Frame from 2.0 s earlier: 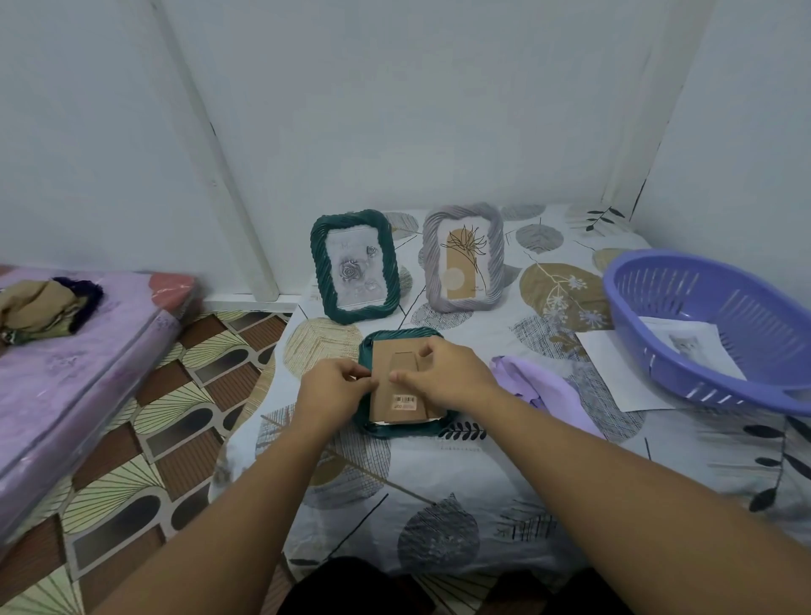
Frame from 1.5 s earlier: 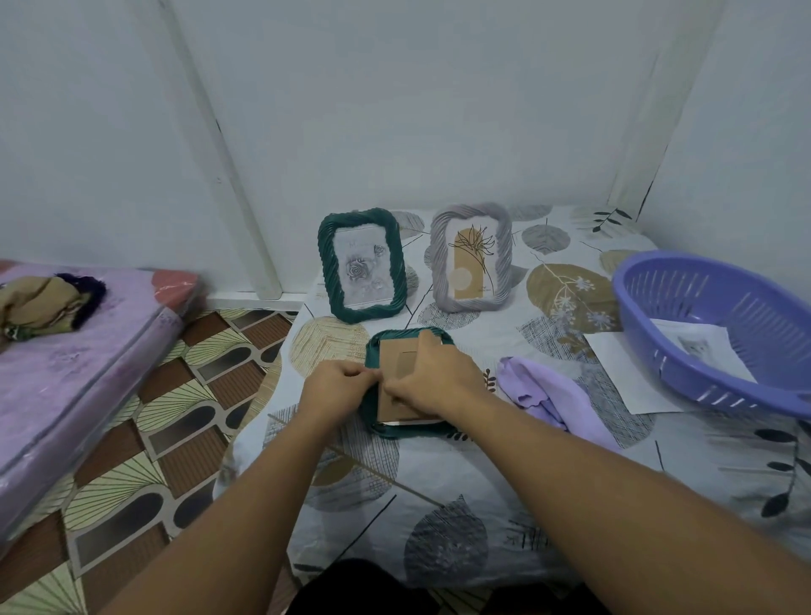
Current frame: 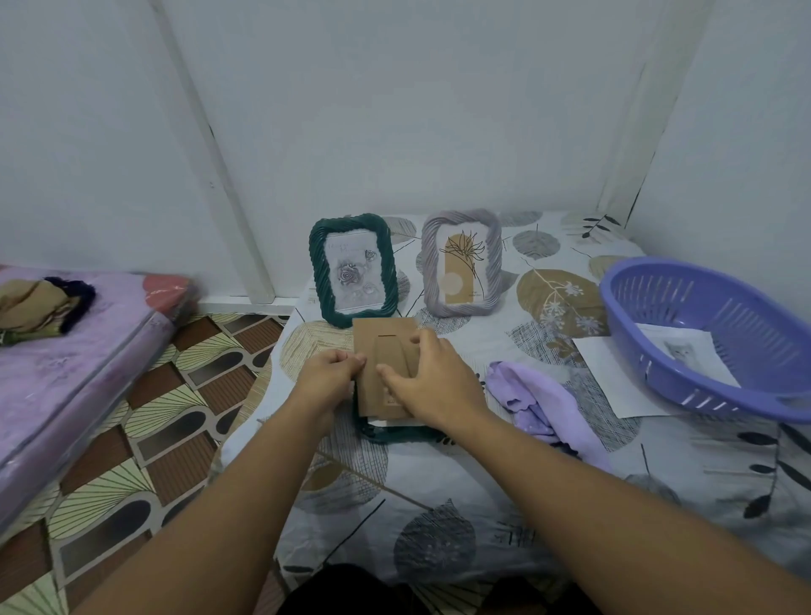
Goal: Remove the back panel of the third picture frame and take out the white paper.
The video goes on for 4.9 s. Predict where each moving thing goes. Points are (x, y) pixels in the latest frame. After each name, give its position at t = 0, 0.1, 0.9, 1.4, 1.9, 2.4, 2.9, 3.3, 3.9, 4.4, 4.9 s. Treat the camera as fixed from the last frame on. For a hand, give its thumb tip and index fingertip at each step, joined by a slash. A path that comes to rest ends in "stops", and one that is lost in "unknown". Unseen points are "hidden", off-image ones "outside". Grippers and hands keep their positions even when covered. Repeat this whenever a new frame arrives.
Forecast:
brown cardboard back panel: (387, 366) (386, 365) (456, 365) (465, 371) (453, 374) (468, 366) stops
white paper sheet: (395, 422) (395, 422) (395, 422) (395, 422) (395, 422) (389, 391) (389, 390) (391, 389) (388, 384) (391, 381) (394, 363)
left hand: (364, 355)/(363, 366) (361, 352)/(360, 363) (359, 379)/(350, 383) (340, 380)/(332, 386) (352, 367)/(338, 366) (380, 389)/(350, 386) (379, 390)/(349, 379) (366, 388)/(348, 379) (362, 386)/(349, 383) (361, 375)/(356, 379) (365, 362)/(362, 367)
right hand: (379, 364)/(411, 339) (390, 355)/(421, 328) (465, 360)/(471, 336) (475, 366)/(477, 355) (445, 360)/(451, 341) (397, 399)/(412, 373) (399, 398)/(412, 373) (399, 398)/(414, 371) (411, 387)/(419, 389) (407, 382)/(422, 384) (404, 362)/(416, 370)

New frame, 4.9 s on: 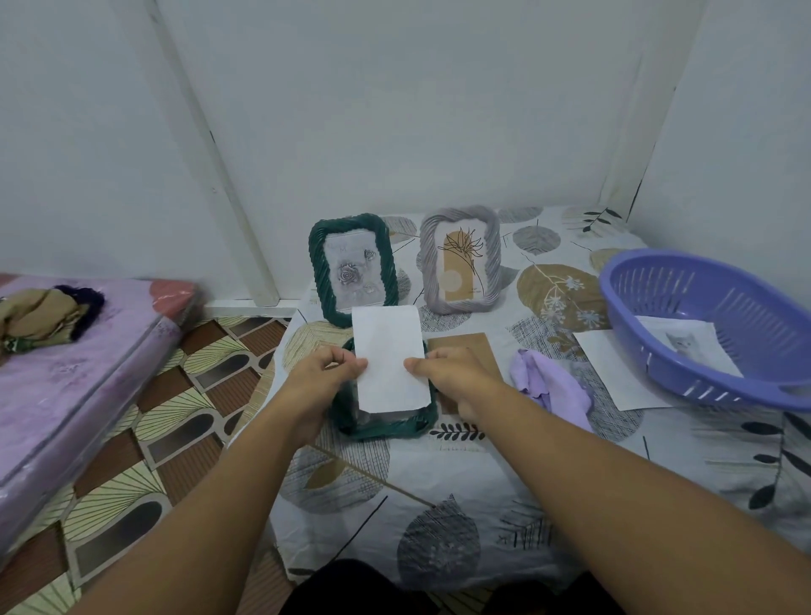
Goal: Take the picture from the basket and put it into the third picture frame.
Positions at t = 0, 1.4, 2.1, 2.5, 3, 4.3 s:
white paper sheet: (390, 359) (604, 345) (611, 373) (613, 379) stops
picture print with white back: (686, 346) (686, 346) (686, 346) (686, 346) (674, 340) (583, 264)
left hand: (365, 360)/(362, 365) (574, 349)/(573, 354) (606, 349)/(587, 335) (634, 304)/(623, 321) (642, 315)/(627, 322) (591, 228)/(578, 258)
right hand: (404, 359)/(416, 367) (700, 351)/(687, 346) (659, 356)/(675, 368) (708, 332)/(705, 334) (698, 374)/(722, 333) (588, 263)/(580, 266)

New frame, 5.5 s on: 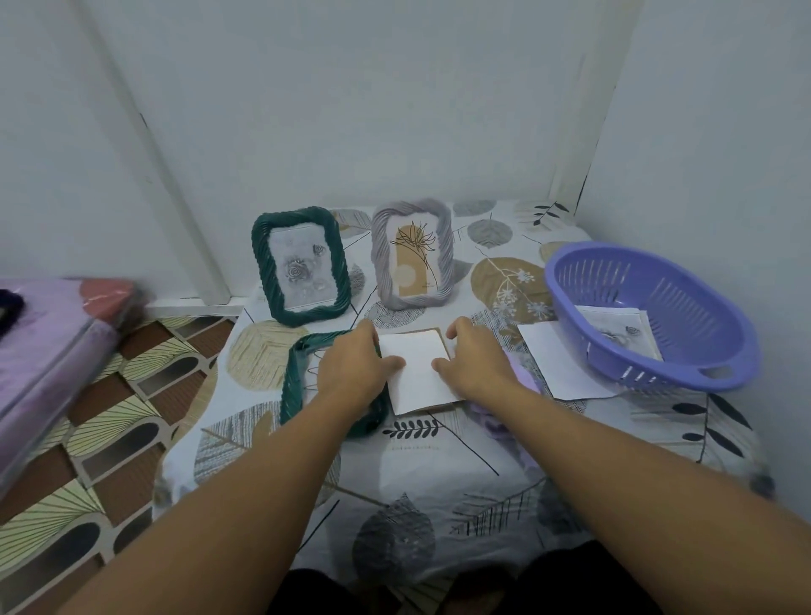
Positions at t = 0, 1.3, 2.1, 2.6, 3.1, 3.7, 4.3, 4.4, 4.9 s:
left hand: (403, 356)/(376, 349) (325, 389)/(298, 366) (304, 360)/(294, 355) (316, 380)/(302, 366) (322, 381)/(304, 363) (323, 379)/(307, 360) (319, 405)/(304, 376) (319, 406)/(304, 376) (313, 400)/(304, 373)
right hand: (434, 360)/(450, 338) (332, 396)/(353, 365) (353, 344)/(367, 347) (358, 360)/(370, 353) (362, 361)/(369, 357) (352, 370)/(363, 352) (341, 414)/(355, 362) stops

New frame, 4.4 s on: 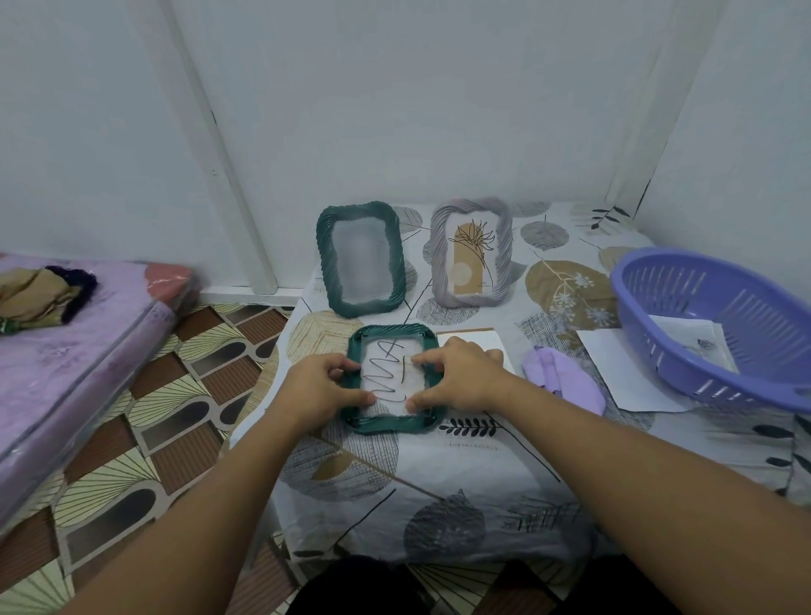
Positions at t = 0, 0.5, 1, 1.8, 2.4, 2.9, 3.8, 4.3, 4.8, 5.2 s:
picture print with white back: (485, 349) (485, 349) (485, 349) (483, 363) (453, 316) (414, 349) (392, 372) (397, 372) (398, 371) (404, 371)
left hand: (377, 396)/(362, 366) (372, 390)/(362, 363) (347, 358)/(337, 355) (352, 356)/(340, 360) (366, 353)/(368, 352) (385, 338)/(380, 347) (377, 369)/(362, 366) (382, 373)/(370, 349) (381, 371)/(369, 346) (365, 353)/(358, 349)
right hand: (401, 406)/(411, 356) (400, 404)/(409, 359) (428, 343)/(433, 340) (464, 364)/(509, 335) (466, 299)/(480, 282) (421, 330)/(434, 321) (416, 363)/(428, 354) (415, 364)/(420, 348) (417, 363)/(424, 345) (426, 342)/(428, 340)

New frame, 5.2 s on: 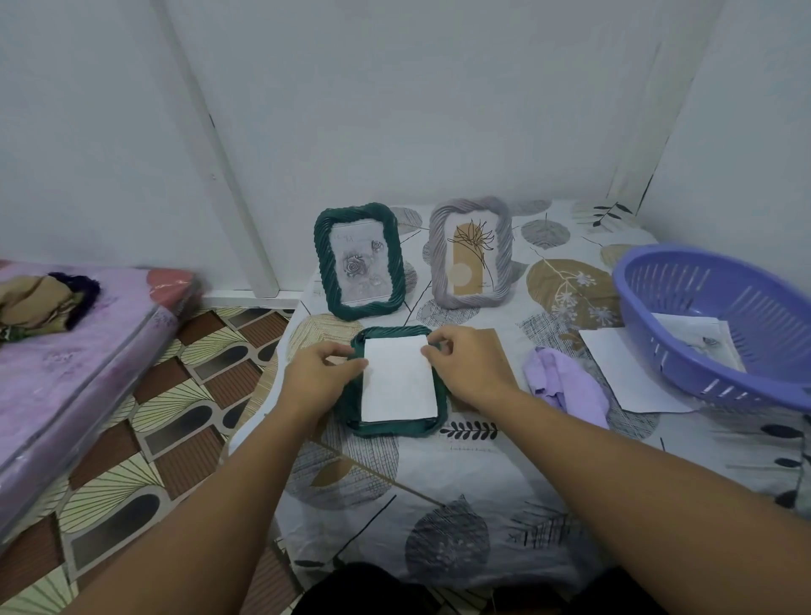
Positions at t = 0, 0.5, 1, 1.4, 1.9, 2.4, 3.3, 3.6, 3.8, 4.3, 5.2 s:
brown cardboard back panel: (492, 353) (473, 366) (470, 322) (403, 348) (391, 346) (398, 371) (397, 379) stops
picture print with white back: (398, 378) (407, 401) (407, 401) (407, 401) (407, 401) hidden hidden hidden hidden hidden hidden
left hand: (364, 356)/(357, 353) (354, 370)/(342, 379) (355, 363)/(339, 370) (375, 340)/(370, 348) (368, 343)/(358, 354) (378, 362)/(366, 373) (375, 370)/(361, 358) (377, 369)/(363, 356) (378, 365)/(366, 354) (380, 369)/(359, 347) (381, 369)/(356, 336)
right hand: (426, 344)/(428, 342) (451, 375)/(503, 335) (445, 331)/(491, 302) (400, 336)/(419, 317) (398, 335)/(398, 326) (422, 362)/(423, 357) (411, 374)/(418, 358) (416, 376)/(427, 376) (417, 376)/(429, 375) (412, 373)/(431, 343) (411, 373)/(433, 334)

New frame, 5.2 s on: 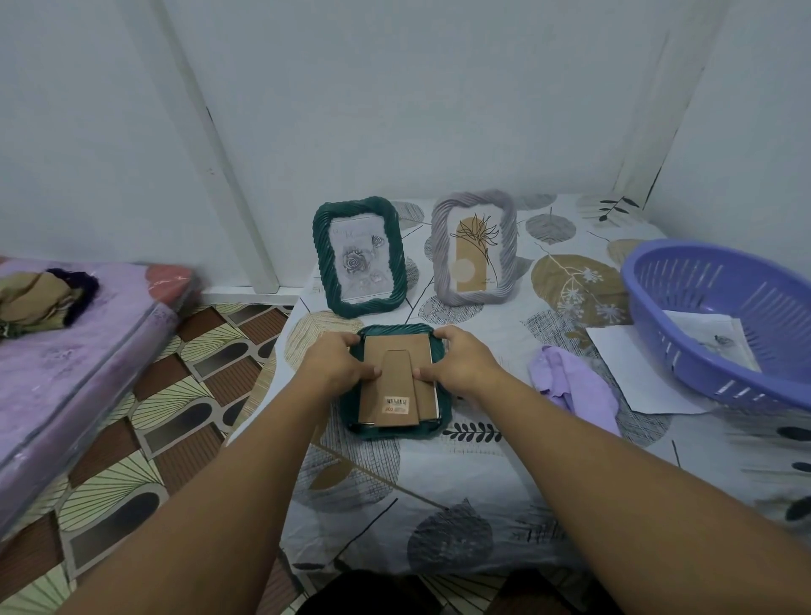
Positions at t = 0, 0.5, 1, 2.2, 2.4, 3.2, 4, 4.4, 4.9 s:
left hand: (382, 368)/(356, 334) (383, 369)/(363, 340) (381, 368)/(367, 333) (381, 366)/(365, 341) (380, 365)/(362, 347) (362, 425)/(358, 423) (364, 417)/(360, 421) (357, 388)/(358, 394) (394, 402)/(392, 386)
right hand: (413, 372)/(435, 331) (413, 373)/(434, 331) (411, 374)/(432, 332) (414, 370)/(424, 336) (415, 367)/(434, 339) (383, 399)/(391, 370) (383, 400)/(392, 372) (382, 401)/(391, 371) (411, 379)/(405, 375)

